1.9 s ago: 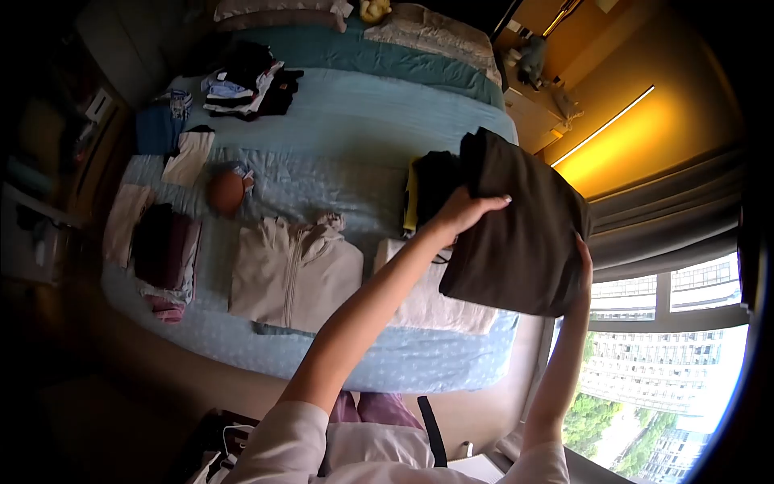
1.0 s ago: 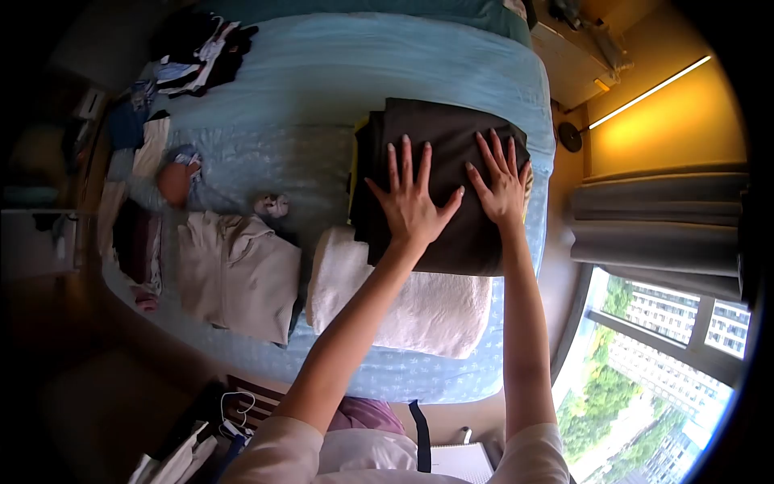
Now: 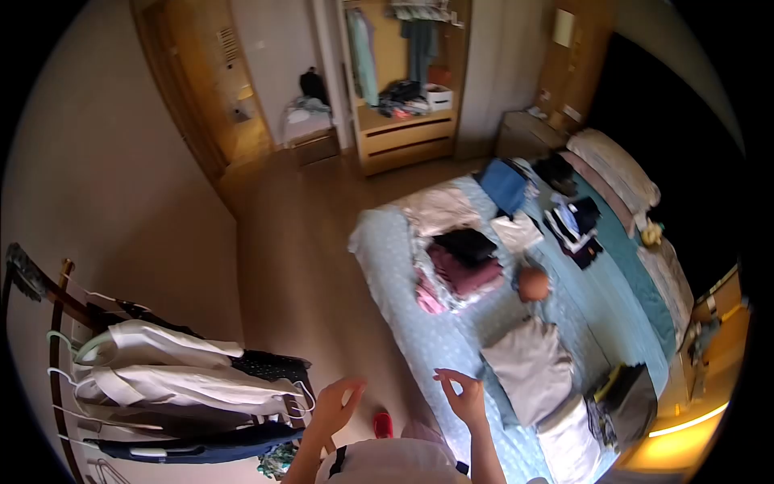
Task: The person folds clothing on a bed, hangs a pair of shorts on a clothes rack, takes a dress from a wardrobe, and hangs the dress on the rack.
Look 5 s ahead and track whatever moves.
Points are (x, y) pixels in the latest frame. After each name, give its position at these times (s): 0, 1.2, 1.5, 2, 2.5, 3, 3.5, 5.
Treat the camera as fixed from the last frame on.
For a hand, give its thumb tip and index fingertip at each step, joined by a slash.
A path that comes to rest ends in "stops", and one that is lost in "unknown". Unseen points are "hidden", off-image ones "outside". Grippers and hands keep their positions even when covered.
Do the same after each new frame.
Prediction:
blue and black denim garment: (503, 185) (503, 185) (503, 185) (503, 185) (503, 195) (508, 173) (517, 109) (432, 62)
left hand: (361, 389)/(364, 380) (297, 106)/(301, 114) (350, 97)/(351, 103) (371, 145)/(369, 146) (475, 118)/(474, 121) (523, 126)/(523, 129) (534, 106)/(532, 116) (446, 58)/(451, 55)
right hand: (444, 377)/(439, 369) (322, 110)/(321, 102) (382, 104)/(385, 99) (453, 118)/(457, 120) (489, 184)/(484, 196) (494, 167)/(491, 173) (490, 106)/(495, 117) (395, 46)/(391, 54)

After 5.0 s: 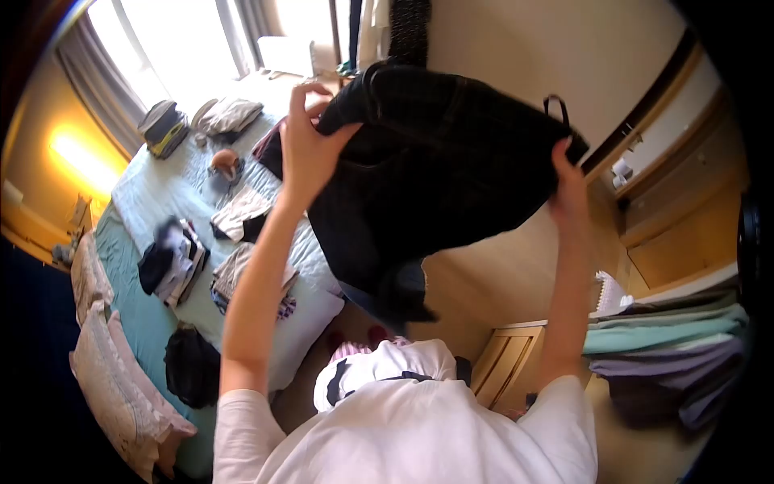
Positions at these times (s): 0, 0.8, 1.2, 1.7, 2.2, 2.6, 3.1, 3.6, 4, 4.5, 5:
blue and black denim garment: (429, 175) (570, 250) (512, 234) (481, 170) (505, 174) (512, 188) (492, 173) (497, 176) (532, 165) (536, 206) (494, 203)
left hand: (357, 115)/(334, 94) (572, 98)/(610, 57) (560, 143)/(577, 117) (534, 70)/(531, 22) (468, 17)/outside (475, 7)/(461, 10) (481, 5)/(462, 17) (441, 64)/(445, 33) (447, 27)/outside (406, 35)/(423, 35) (459, 49)/(413, 56)
right hand: (558, 134)/(537, 129) (574, 91)/(566, 89) (574, 146)/(562, 129) (551, 216)/(577, 193) (637, 85)/(630, 78) (634, 95)/(628, 87) (627, 99)/(620, 90) (617, 116)/(619, 101) (651, 143)/(653, 114) (662, 181)/(666, 178) (620, 110)/(615, 115)

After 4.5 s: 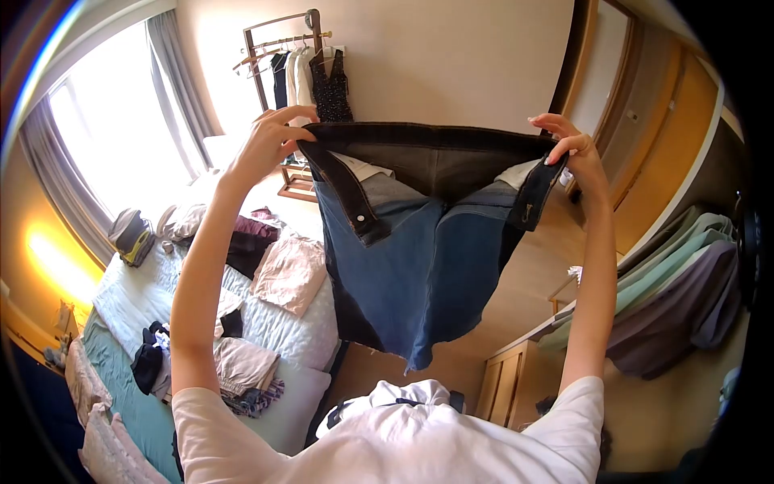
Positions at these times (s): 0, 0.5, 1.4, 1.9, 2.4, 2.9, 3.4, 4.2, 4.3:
blue and black denim garment: (421, 236) (403, 245) (390, 188) (377, 124) (406, 85) (369, 85) (313, 88) (246, 95) (242, 95)
left hand: (302, 135)/(313, 131) (345, 132)/(314, 148) (347, 102)/(318, 119) (345, 83)/(334, 81) (370, 72)/(363, 66) (321, 95)/(315, 95) (279, 96)/(274, 92) (230, 85)/(228, 86) (231, 81)/(229, 81)
right hand: (551, 161)/(550, 157) (497, 121)/(497, 127) (467, 110)/(469, 109) (425, 71)/(427, 67) (437, 58)/(437, 51) (380, 62)/(384, 59) (330, 73)/(332, 69) (270, 95)/(272, 93) (264, 103)/(266, 100)

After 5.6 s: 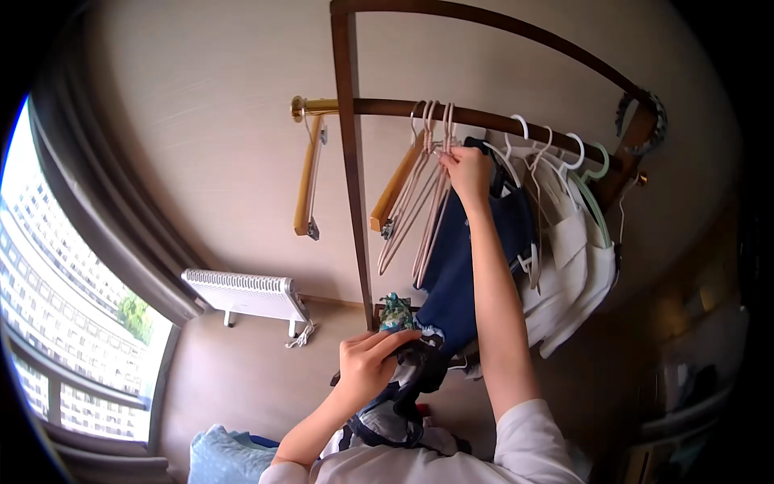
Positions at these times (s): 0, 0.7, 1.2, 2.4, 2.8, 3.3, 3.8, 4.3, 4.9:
blue and black denim garment: (399, 393) (391, 392) (432, 359) (462, 386) (497, 375) (495, 315) (452, 278) (386, 270) (386, 270)
thin pink hanger: (435, 200) (498, 346) (578, 417) (512, 352) (530, 331) (503, 206) (485, 167) hidden hidden
left hand: (389, 352)/(413, 329) (419, 319)/(439, 304) (492, 293)/(501, 279) (478, 288)/(484, 277) (467, 265)/(463, 244) (484, 371)/(479, 318) (474, 219)/(456, 185) (415, 309)/(406, 308) (529, 401)/(530, 397)
right hand: (442, 152)/(446, 156) (531, 363)/(529, 354) (582, 470)/(560, 460) (514, 361)/(527, 367) (532, 323)/(540, 341) (495, 182)/(508, 205) (463, 150)/(487, 157) (524, 393)/(527, 385) (601, 476)/(601, 473)

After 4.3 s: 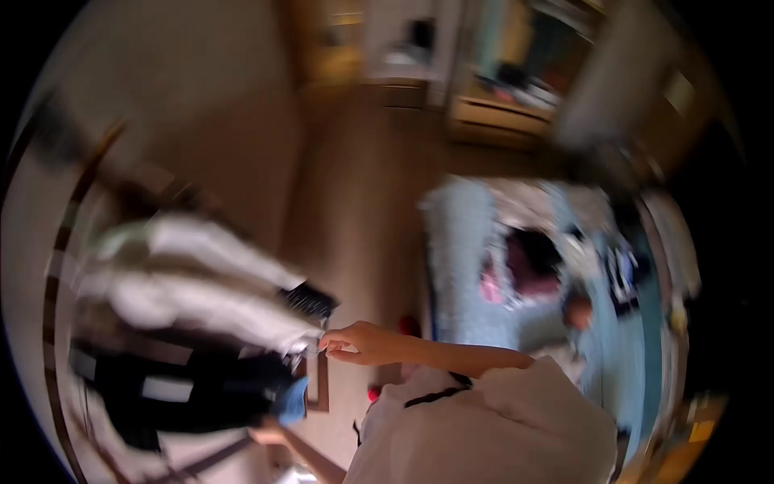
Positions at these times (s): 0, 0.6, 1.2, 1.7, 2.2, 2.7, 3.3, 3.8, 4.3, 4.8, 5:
beige drawstring shorts: hidden (589, 208) (589, 208) (589, 208) (589, 208) (593, 211) (623, 160) (637, 138) (626, 141) (624, 121) (612, 124)
left hand: (253, 411)/(254, 418) (364, 270)/(360, 267) (476, 88)/(486, 86) (491, 66)/(493, 69) (537, 87)/(538, 90) (601, 129)/(603, 133) (619, 160)/(632, 165) (659, 146)/(662, 143) (660, 156)/(664, 159) (635, 113)/(642, 129) (620, 127)/(628, 129)
right hand: (333, 353)/(324, 344) (480, 194)/(476, 193) (479, 121)/(480, 120) (527, 144)/(535, 151) (578, 170)/(584, 182) (596, 200)/(603, 212) (630, 150)/(639, 157) (617, 115)/(623, 117) (626, 122)/(629, 124) (633, 107)/(635, 117) (613, 113)/(620, 116)

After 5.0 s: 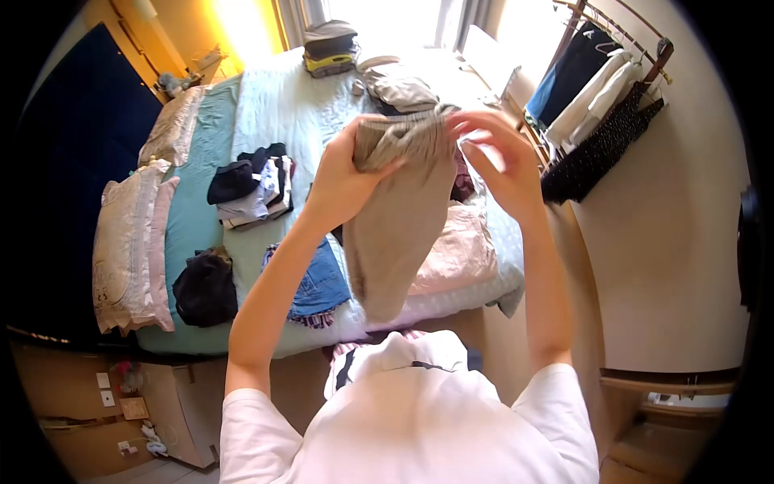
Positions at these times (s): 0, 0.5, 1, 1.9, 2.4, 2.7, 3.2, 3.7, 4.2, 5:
beige drawstring shorts: (397, 206) (425, 253) (443, 243) stops
blue denim skirt: (314, 281) (314, 281) (303, 273) (352, 253) (412, 247) (389, 243) (327, 222) (242, 263) (199, 137) (248, 167)
left hand: (399, 156)/(389, 121) (447, 199)/(453, 183) (295, 281)/(269, 278) (351, 255)/(322, 236) (355, 236)/(335, 185) (329, 199)/(321, 193) (310, 248)/(297, 224) (187, 237)/(181, 204) (169, 160)/(161, 151) (210, 162)/(214, 166)
right hand: (458, 148)/(455, 111) (471, 237)/(471, 232) (498, 248)/(498, 239) (376, 235)/(375, 230) (415, 214)/(397, 189) (448, 126)/(444, 119) (328, 304)/(298, 259) (224, 213)/(228, 199) (192, 149)/(189, 139) (248, 171)/(260, 160)

